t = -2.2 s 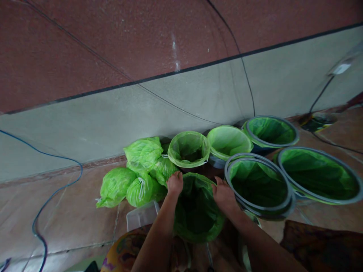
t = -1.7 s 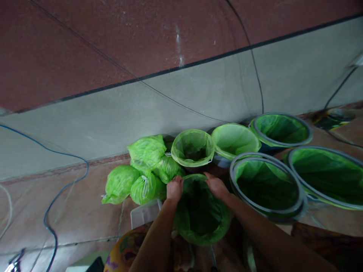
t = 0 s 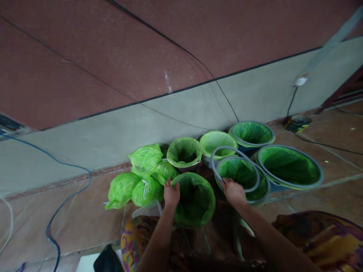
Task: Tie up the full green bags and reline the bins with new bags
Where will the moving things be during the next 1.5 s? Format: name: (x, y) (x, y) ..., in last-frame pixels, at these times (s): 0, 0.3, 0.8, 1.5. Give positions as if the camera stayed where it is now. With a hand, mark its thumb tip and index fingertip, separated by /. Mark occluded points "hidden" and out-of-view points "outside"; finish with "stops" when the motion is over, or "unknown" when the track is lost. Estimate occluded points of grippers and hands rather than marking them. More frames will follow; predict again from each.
grey plastic bin rim ring: (235, 169) (196, 194) (191, 194) (190, 199)
left hand: (176, 182)/(172, 179) (167, 173)/(173, 176) (167, 185)/(169, 183) (167, 196)/(168, 194)
right hand: (222, 185)/(221, 185) (205, 222)/(202, 224) (213, 185)/(214, 184) (210, 189)/(211, 189)

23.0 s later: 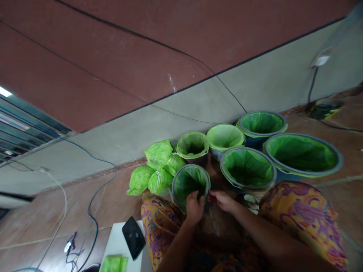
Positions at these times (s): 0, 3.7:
grey plastic bin rim ring: (191, 186) (197, 190)
small bin lined with a green bag: (191, 188) (197, 193)
left hand: (198, 198)/(197, 193) (202, 216)/(205, 215)

